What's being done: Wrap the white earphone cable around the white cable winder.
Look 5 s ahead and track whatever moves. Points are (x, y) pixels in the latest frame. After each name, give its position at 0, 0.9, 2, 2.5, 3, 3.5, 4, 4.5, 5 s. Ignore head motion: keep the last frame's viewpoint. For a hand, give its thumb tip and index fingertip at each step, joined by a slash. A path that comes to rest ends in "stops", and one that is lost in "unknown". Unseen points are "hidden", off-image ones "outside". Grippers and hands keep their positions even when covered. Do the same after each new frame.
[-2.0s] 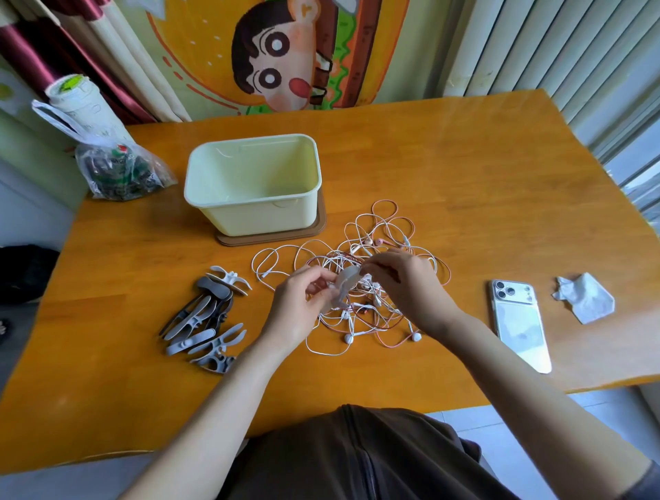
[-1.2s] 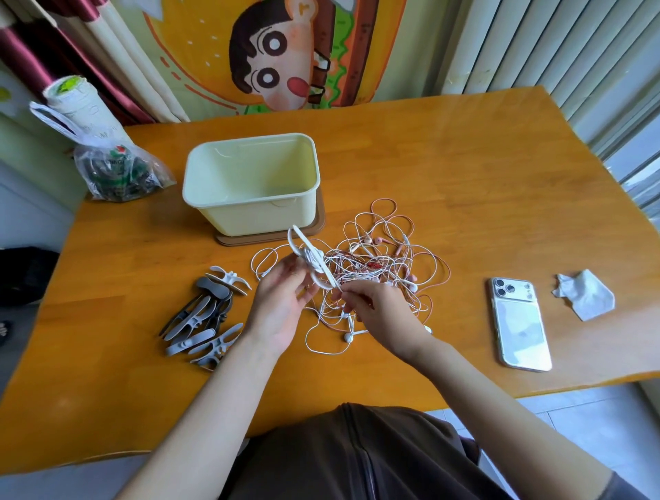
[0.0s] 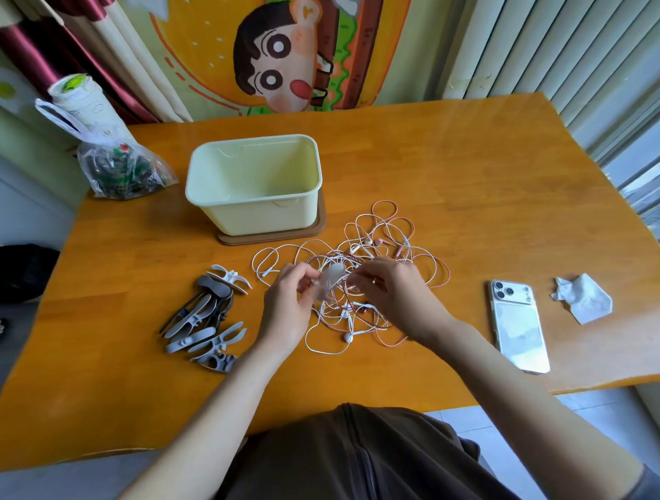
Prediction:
white cable winder: (329, 279) (315, 254) (340, 317) (350, 316) (321, 266) (290, 254) (307, 253) (300, 261) (325, 286)
white earphone cable: (331, 283) (317, 256) (347, 312) (353, 311) (324, 269) (293, 254) (309, 254) (304, 263) (326, 289)
left hand: (322, 282)/(321, 279) (311, 259)/(312, 251) (329, 316)/(333, 310) (339, 318)/(345, 311) (319, 272)/(321, 263) (287, 256)/(289, 252) (302, 256)/(303, 252) (297, 263)/(299, 258) (318, 289)/(319, 285)
right hand: (350, 276)/(347, 279) (342, 287)/(336, 302) (368, 286)/(366, 280) (371, 271)/(370, 266) (345, 299)/(342, 299) (354, 303)/(354, 307) (315, 300)/(316, 268) (330, 289)/(322, 301) (342, 289)/(338, 290)

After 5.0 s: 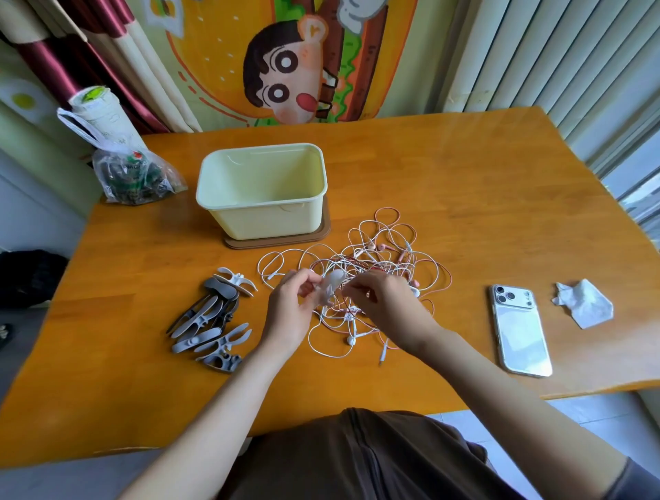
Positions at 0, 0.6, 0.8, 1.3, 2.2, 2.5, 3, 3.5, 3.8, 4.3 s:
white cable winder: (330, 286) (345, 302) (350, 303) (322, 263) (341, 294) (345, 300) (350, 299) (353, 317) (343, 315) (347, 286)
white earphone cable: (331, 289) (346, 301) (350, 302) (324, 266) (339, 295) (342, 299) (344, 301) (349, 316) (341, 313) (342, 293)
left hand: (323, 289)/(324, 285) (339, 303)/(342, 297) (345, 306)/(347, 301) (318, 267)/(318, 260) (337, 294)/(339, 284) (343, 304)/(345, 287) (336, 306)/(348, 290) (346, 316)/(355, 306) (339, 305)/(340, 302) (339, 297)/(333, 275)
right hand: (347, 287)/(343, 289) (367, 267)/(365, 271) (368, 267)/(366, 270) (344, 291)/(341, 303) (358, 274)/(356, 272) (361, 274)/(359, 276) (371, 281)/(365, 281) (351, 289)/(346, 288) (341, 293)/(331, 292) (342, 312)/(339, 311)

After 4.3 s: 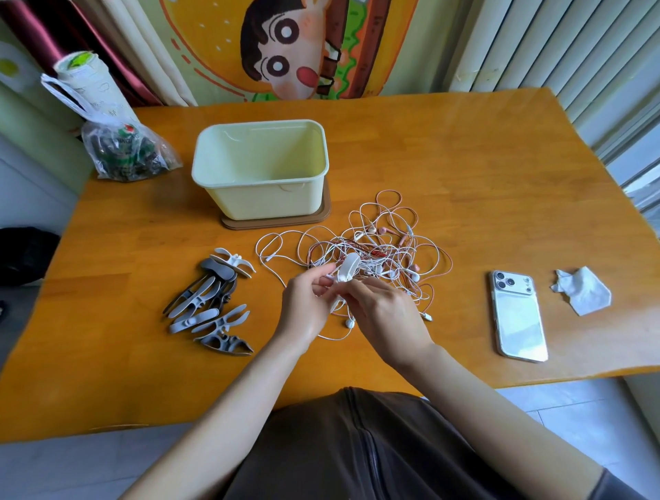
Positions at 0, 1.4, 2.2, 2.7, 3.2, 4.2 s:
white earphone cable: (342, 276) (345, 268) (343, 269) (350, 267) (344, 271) (343, 263)
left hand: (340, 280)/(333, 258) (336, 267)/(344, 263) (332, 262)/(340, 260) (340, 261)/(347, 263) (327, 263)/(334, 261) (333, 263)/(335, 269)
right hand: (343, 295)/(340, 294) (352, 283)/(346, 277) (354, 275)/(354, 271) (356, 272)/(360, 269) (355, 274)/(359, 270) (358, 268)/(358, 270)

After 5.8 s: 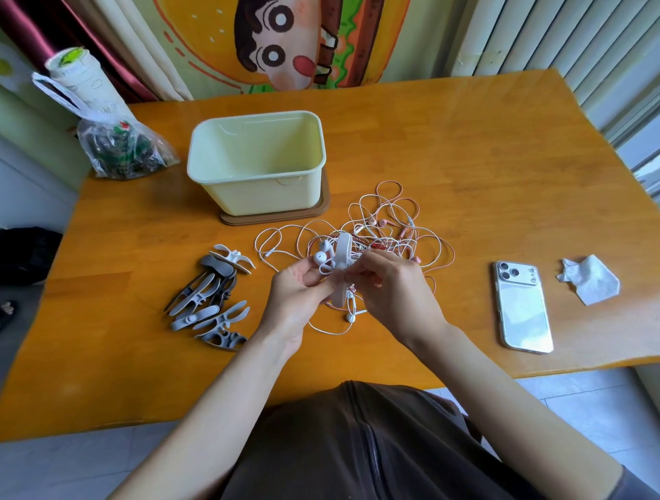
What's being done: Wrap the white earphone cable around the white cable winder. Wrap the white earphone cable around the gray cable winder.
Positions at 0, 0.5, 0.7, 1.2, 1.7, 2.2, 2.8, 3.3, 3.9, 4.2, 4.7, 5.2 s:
white cable winder: (340, 267) (333, 264) (335, 265) (324, 253) (317, 220) (263, 150) (256, 166) (250, 181) hidden hidden hidden hidden
white earphone cable: (326, 259) (320, 256) (321, 256) (310, 245) (310, 221) (266, 150) hidden hidden hidden hidden hidden hidden
pale green plastic bin: (259, 163) (259, 163) (259, 163) (259, 163) (259, 163) (255, 159) (276, 156) (274, 155) (274, 164) stops
tangle of white and pink earphones: (375, 237) (375, 237) (375, 237) (375, 237) (375, 237) (375, 237) (375, 237) (375, 237) (359, 243) (361, 238) (368, 241) (363, 245)
left hand: (345, 271)/(339, 253) (338, 267)/(333, 254) (339, 267)/(334, 256) (326, 254)/(323, 243) (312, 229)/(306, 212) (228, 189)/(222, 172) (239, 199)/(240, 196) (235, 200)/(241, 192) (298, 286)/(300, 285) (305, 268)/(307, 270) (292, 272)/(298, 287) (300, 235)/(294, 229)
right hand: (354, 273)/(349, 275) (345, 270)/(344, 260) (345, 265)/(347, 265) (328, 254)/(334, 245) (311, 237)/(319, 215) (271, 151)/(269, 140) (248, 188)/(257, 184) (247, 152)/(235, 146) (309, 295)/(312, 292) (321, 257)/(323, 260) (400, 176)/(400, 178) (346, 153)/(351, 156)

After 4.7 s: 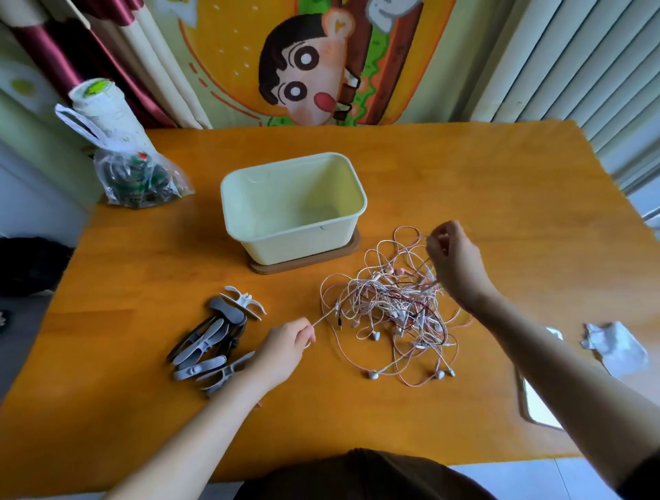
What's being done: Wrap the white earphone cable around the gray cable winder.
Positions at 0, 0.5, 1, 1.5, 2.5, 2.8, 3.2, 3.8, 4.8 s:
tangle of white and pink earphones: (392, 304) (392, 319) (401, 327) (374, 335) (363, 337) (362, 334) (356, 344) (354, 346) (353, 350)
left hand: (307, 326)/(313, 343) (321, 292)/(314, 286) (361, 311)/(364, 295) (354, 251)/(344, 245) (328, 294)/(342, 318) (332, 262)/(344, 281) (326, 271)/(329, 265) (330, 278)/(325, 297) (339, 270)/(340, 264)
right hand: (429, 238)/(428, 239) (380, 221)/(385, 225) (410, 178)/(433, 164) (362, 251)/(347, 239) (417, 201)/(404, 208) (363, 262)/(354, 244) (323, 306)/(334, 277) (334, 304)/(339, 298) (334, 299)/(341, 297)

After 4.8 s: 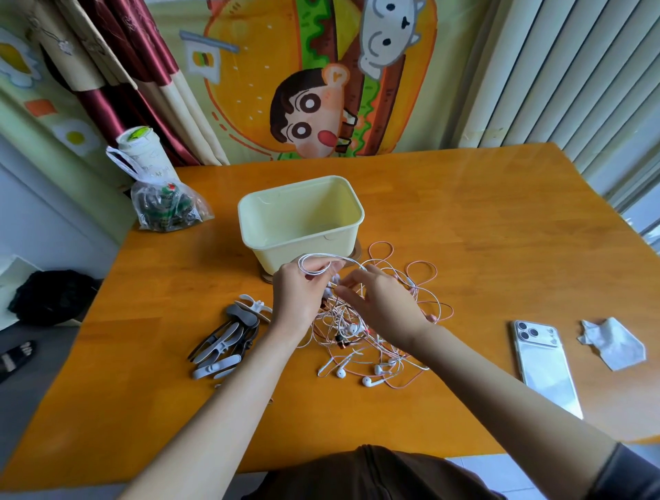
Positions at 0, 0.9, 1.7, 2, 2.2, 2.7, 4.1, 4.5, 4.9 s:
tangle of white and pink earphones: (351, 325) (347, 331) (354, 332) (357, 337) (356, 338) (358, 340) (352, 346) (350, 349) (350, 343)
left hand: (338, 260)/(339, 257) (339, 262)/(341, 260) (332, 261)/(342, 264) (348, 263)/(359, 265) (348, 264)/(359, 262) (347, 268)/(363, 264) (312, 331)/(317, 320) (342, 287)/(355, 303) (268, 279)/(283, 293)
right hand: (334, 285)/(341, 287) (327, 293)/(332, 297) (360, 285)/(359, 281) (334, 292)/(335, 297) (336, 290)/(336, 294) (338, 293)/(338, 303) (388, 270)/(383, 270) (360, 285)/(363, 282) (395, 274)/(406, 289)

